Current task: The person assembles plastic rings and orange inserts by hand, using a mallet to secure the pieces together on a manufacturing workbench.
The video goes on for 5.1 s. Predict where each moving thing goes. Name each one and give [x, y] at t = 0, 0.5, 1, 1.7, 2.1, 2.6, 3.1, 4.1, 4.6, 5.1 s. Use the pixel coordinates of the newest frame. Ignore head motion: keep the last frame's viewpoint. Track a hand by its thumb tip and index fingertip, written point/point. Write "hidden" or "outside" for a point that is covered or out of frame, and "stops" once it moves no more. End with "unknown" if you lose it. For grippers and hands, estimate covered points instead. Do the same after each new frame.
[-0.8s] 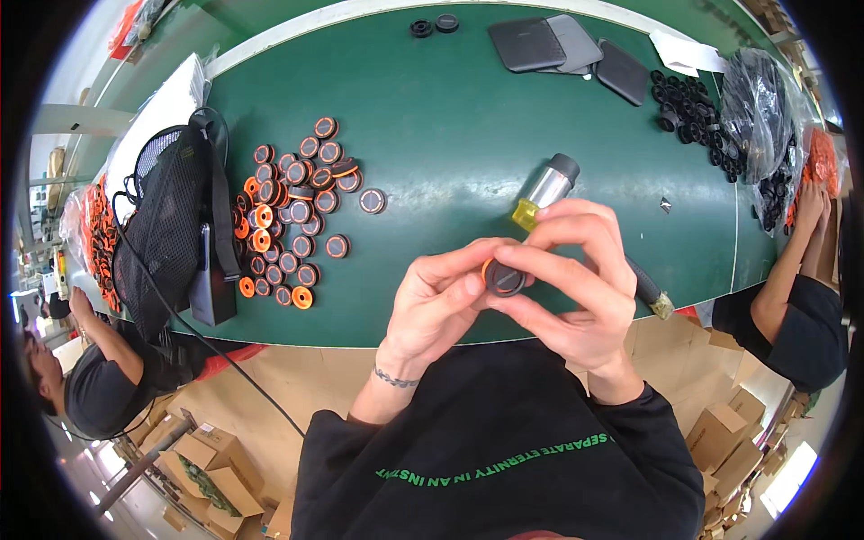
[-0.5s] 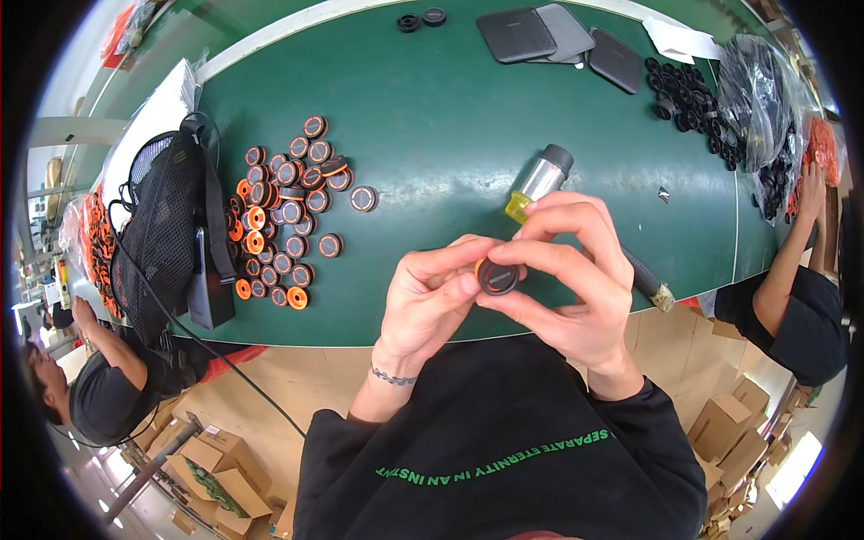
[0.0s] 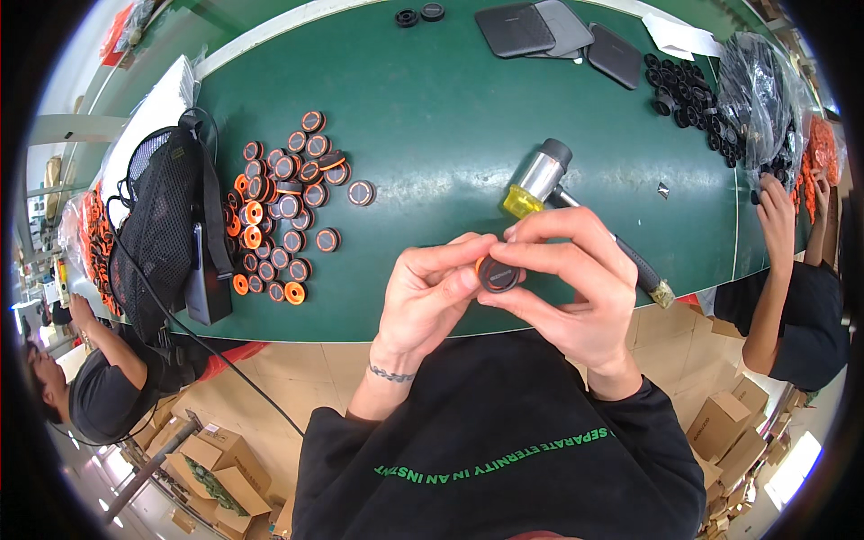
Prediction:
black and orange plastic wheel: [498, 273] [501, 273] [498, 275] [496, 270] [498, 279] [511, 304] [476, 232] [457, 218] [464, 216] [454, 220]
mallet with yellow and black head: [560, 197] [560, 197] [560, 197] [560, 197] [560, 197] [560, 197] [569, 202] [509, 234] [535, 223] [522, 238]
left hand: [463, 288]/[482, 244] [470, 288]/[485, 242] [465, 286]/[490, 244] [462, 281]/[489, 236] [489, 286]/[484, 220] [498, 314]/[482, 286] [479, 238]/[479, 213] [455, 259]/[412, 174] [464, 239]/[422, 156] [463, 241]/[399, 153]
right hand: [490, 291]/[501, 251] [493, 293]/[509, 255] [484, 297]/[507, 258] [483, 292]/[508, 255] [484, 285]/[496, 251] [505, 323]/[504, 271] [578, 225]/[592, 199] [550, 267]/[522, 219] [559, 258]/[536, 203] [568, 267]/[512, 211]

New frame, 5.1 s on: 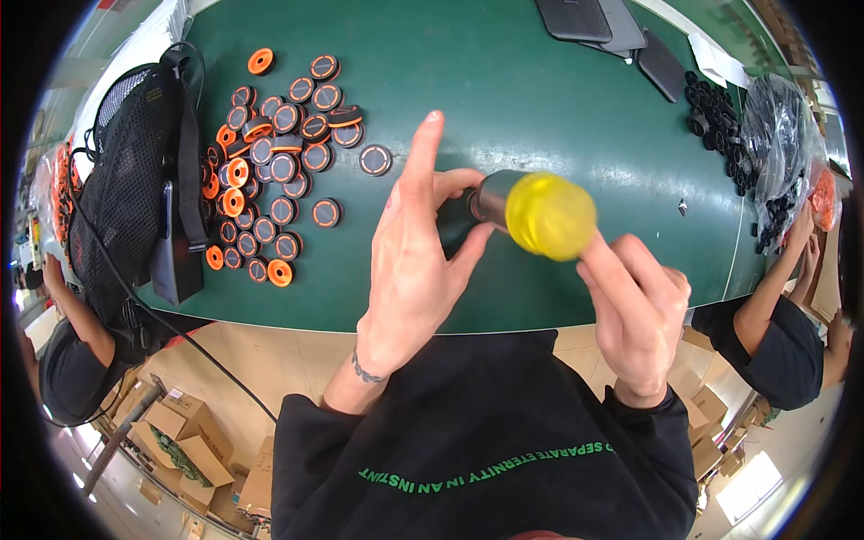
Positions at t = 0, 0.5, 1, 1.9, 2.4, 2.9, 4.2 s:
mallet with yellow and black head: [564, 240] [568, 231] [543, 229] [520, 227] [656, 206] [666, 224] [666, 224]
pile of black and orange wheels: [275, 166] [275, 166] [275, 166] [275, 166] [275, 166] [255, 161] [259, 93]
left hand: [478, 227]/[432, 118] [481, 225]/[422, 111] [475, 227]/[417, 112] [472, 220]/[404, 108] [302, 167]/[293, 126] [356, 218]/[244, 172] [385, 63]/[373, 24]
right hand: [592, 272]/[558, 209] [592, 269]/[553, 203] [584, 266]/[550, 212] [563, 257]/[532, 207] [664, 230]/[677, 207] [317, 156]/[295, 62] [473, 37]/[468, 13]

